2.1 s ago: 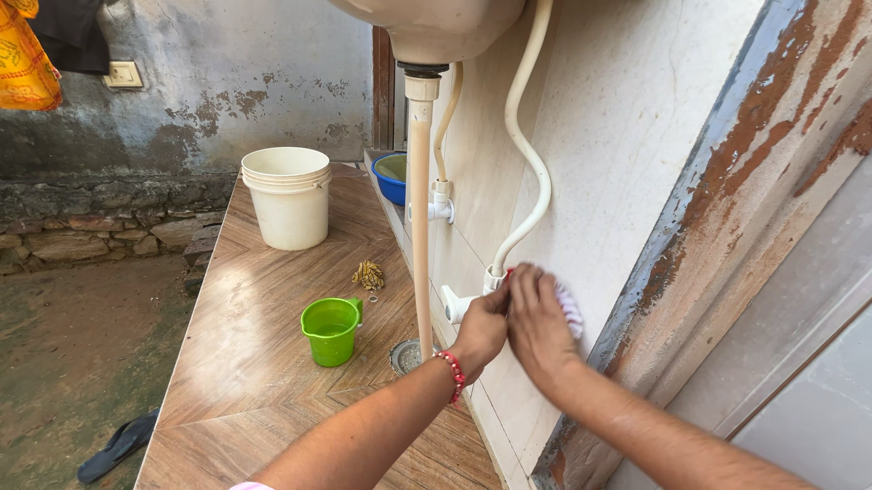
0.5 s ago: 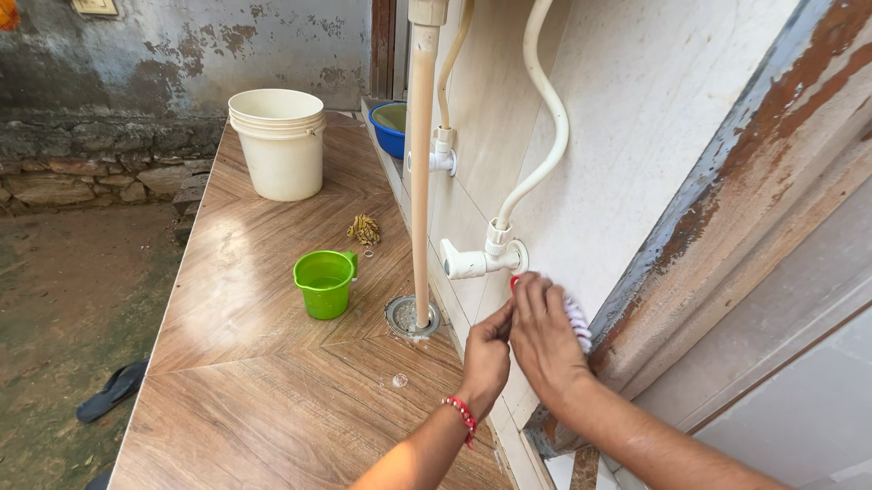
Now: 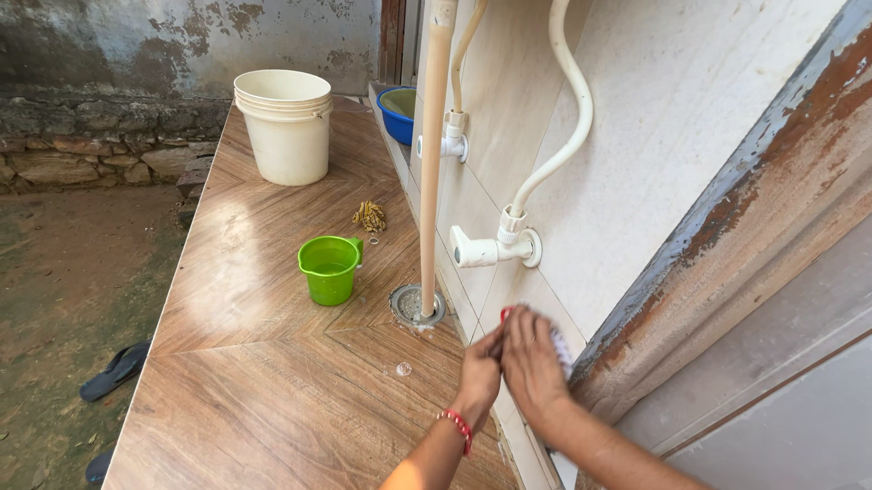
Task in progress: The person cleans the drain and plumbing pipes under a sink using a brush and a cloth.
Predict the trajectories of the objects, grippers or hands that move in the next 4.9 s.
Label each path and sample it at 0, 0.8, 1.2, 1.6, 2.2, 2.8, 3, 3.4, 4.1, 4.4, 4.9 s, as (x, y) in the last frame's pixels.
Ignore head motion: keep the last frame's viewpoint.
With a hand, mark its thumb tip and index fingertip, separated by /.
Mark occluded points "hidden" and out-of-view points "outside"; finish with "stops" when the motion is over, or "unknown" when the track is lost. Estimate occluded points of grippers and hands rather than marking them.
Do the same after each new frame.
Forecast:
red scrub brush with white bristles: (540, 340) (533, 333) (559, 292) (540, 333) (548, 331) (518, 372) (513, 409) (525, 310) (509, 391) (530, 309) (517, 372)
left hand: (500, 357)/(510, 319) (499, 353)/(507, 315) (516, 283)/(522, 267) (517, 312)/(509, 311) (522, 308)/(509, 310) (496, 352)/(493, 345) (493, 383)/(498, 376) (496, 296)/(494, 287) (483, 375)/(489, 368) (506, 297)/(497, 288) (493, 359)/(486, 348)
right hand: (530, 358)/(520, 309) (521, 347)/(517, 304) (551, 318)/(552, 277) (533, 359)/(532, 315) (554, 360)/(544, 319) (509, 385)/(509, 349) (505, 423)/(510, 393) (515, 335)/(512, 289) (517, 411)/(504, 381) (528, 335)/(519, 289) (509, 386)/(501, 344)

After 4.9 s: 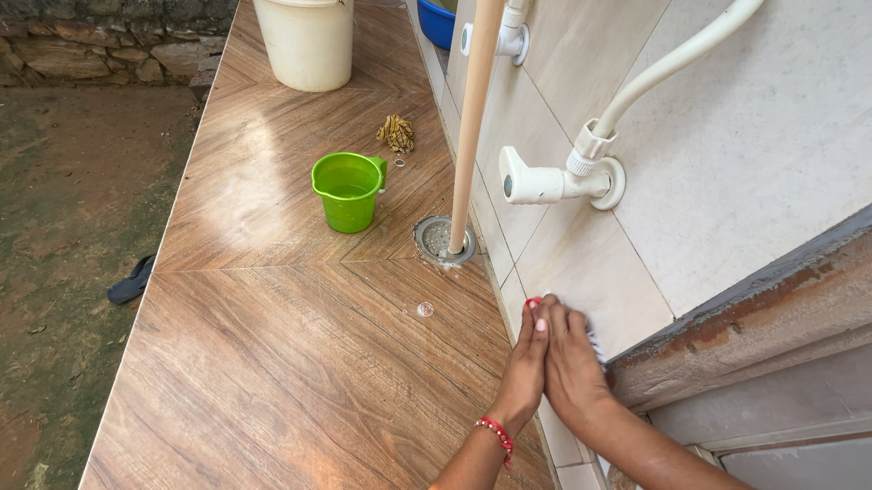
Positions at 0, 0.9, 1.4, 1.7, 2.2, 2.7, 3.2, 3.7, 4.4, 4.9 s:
red scrub brush with white bristles: (567, 332) (550, 308) (545, 356) (532, 268) (530, 320) (526, 237) (527, 313) (530, 259) (532, 345) (554, 260)
left hand: (542, 317)/(529, 299) (511, 296)/(518, 303) (499, 344)/(517, 354) (482, 279)/(504, 282) (451, 287)/(472, 289) (438, 278)/(461, 280) (458, 264)/(477, 269) (444, 240)/(452, 252) (459, 232)/(458, 249) (475, 241)/(448, 258)
right hand: (555, 347)/(551, 298) (550, 340)/(543, 297) (541, 386)/(539, 348) (518, 279)/(522, 259) (516, 329)/(528, 312) (514, 250)/(518, 233) (514, 327)/(520, 307) (517, 268)/(520, 252) (523, 361)/(526, 343) (533, 267)/(534, 245)

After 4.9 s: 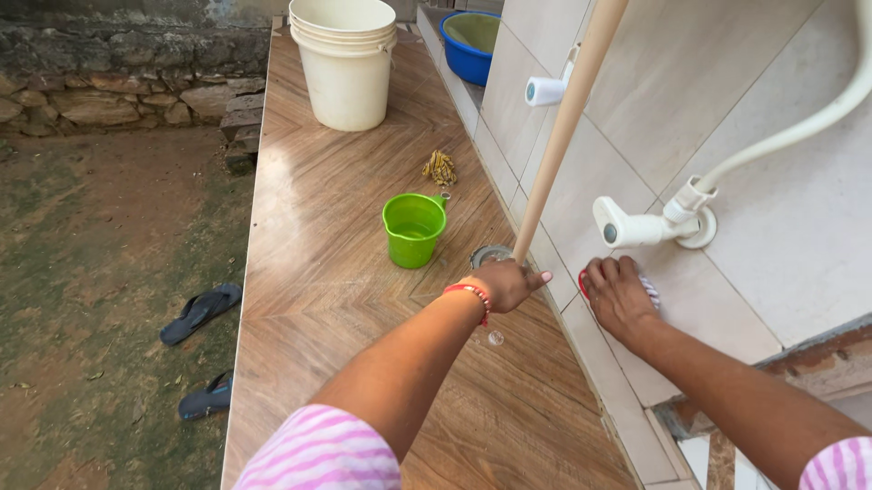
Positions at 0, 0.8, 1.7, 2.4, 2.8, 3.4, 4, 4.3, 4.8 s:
red scrub brush with white bristles: (620, 289) (561, 293) (556, 279) (540, 228) (551, 272) (559, 211) (558, 254) (566, 250) (576, 184)
left hand: (552, 276)/(517, 290) (510, 292)/(486, 277) (488, 268)/(476, 246) (491, 252)/(484, 230) (490, 257)/(482, 233) (501, 238)/(494, 213) (499, 227)/(490, 202) (504, 226)/(497, 197) (503, 220)/(497, 193)
right hand: (600, 296)/(597, 275) (550, 306)/(550, 290) (548, 289)/(547, 273) (535, 246)/(523, 231) (546, 286)/(540, 268) (552, 223)/(549, 198) (552, 266)/(550, 244) (559, 264)/(558, 245) (562, 193)/(556, 159)

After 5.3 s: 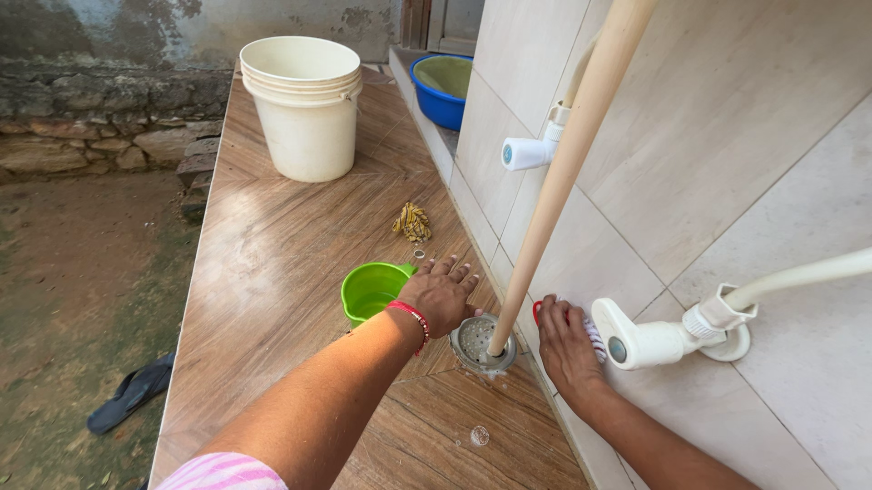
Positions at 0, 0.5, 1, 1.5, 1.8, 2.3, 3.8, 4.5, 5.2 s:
red scrub brush with white bristles: (571, 328) (579, 253) (554, 261) (590, 287) (575, 237) (580, 302) (681, 160) (730, 93) (730, 82)
left hand: (485, 312)/(477, 275) (479, 301)/(474, 267) (471, 295)/(468, 262) (475, 284)/(473, 251) (476, 282)/(474, 249) (498, 291)/(494, 262) (713, 145)/(654, 106) (759, 122)/(744, 19) (757, 113)/(748, 6)
right hand: (558, 340)/(552, 306) (548, 269)/(552, 225) (542, 275)/(524, 239) (567, 304)/(562, 265) (550, 261)/(558, 231) (549, 314)/(546, 283) (631, 369)/(603, 314) (641, 391)/(631, 373) outside

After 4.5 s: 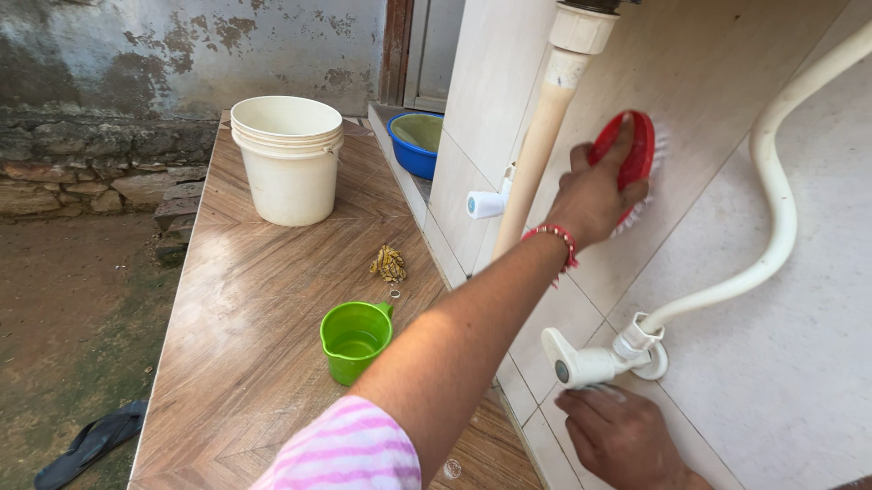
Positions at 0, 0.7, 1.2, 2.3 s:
red scrub brush with white bristles: (625, 166) (624, 158) (682, 139) (648, 100)
left hand: (647, 189)/(630, 113) (645, 182)/(630, 104) (690, 195)/(701, 105) (664, 126)/(654, 48)
right hand: (572, 416)/(563, 401) (717, 240)/(717, 200) (722, 224)/(755, 143) (728, 219)/(750, 141)

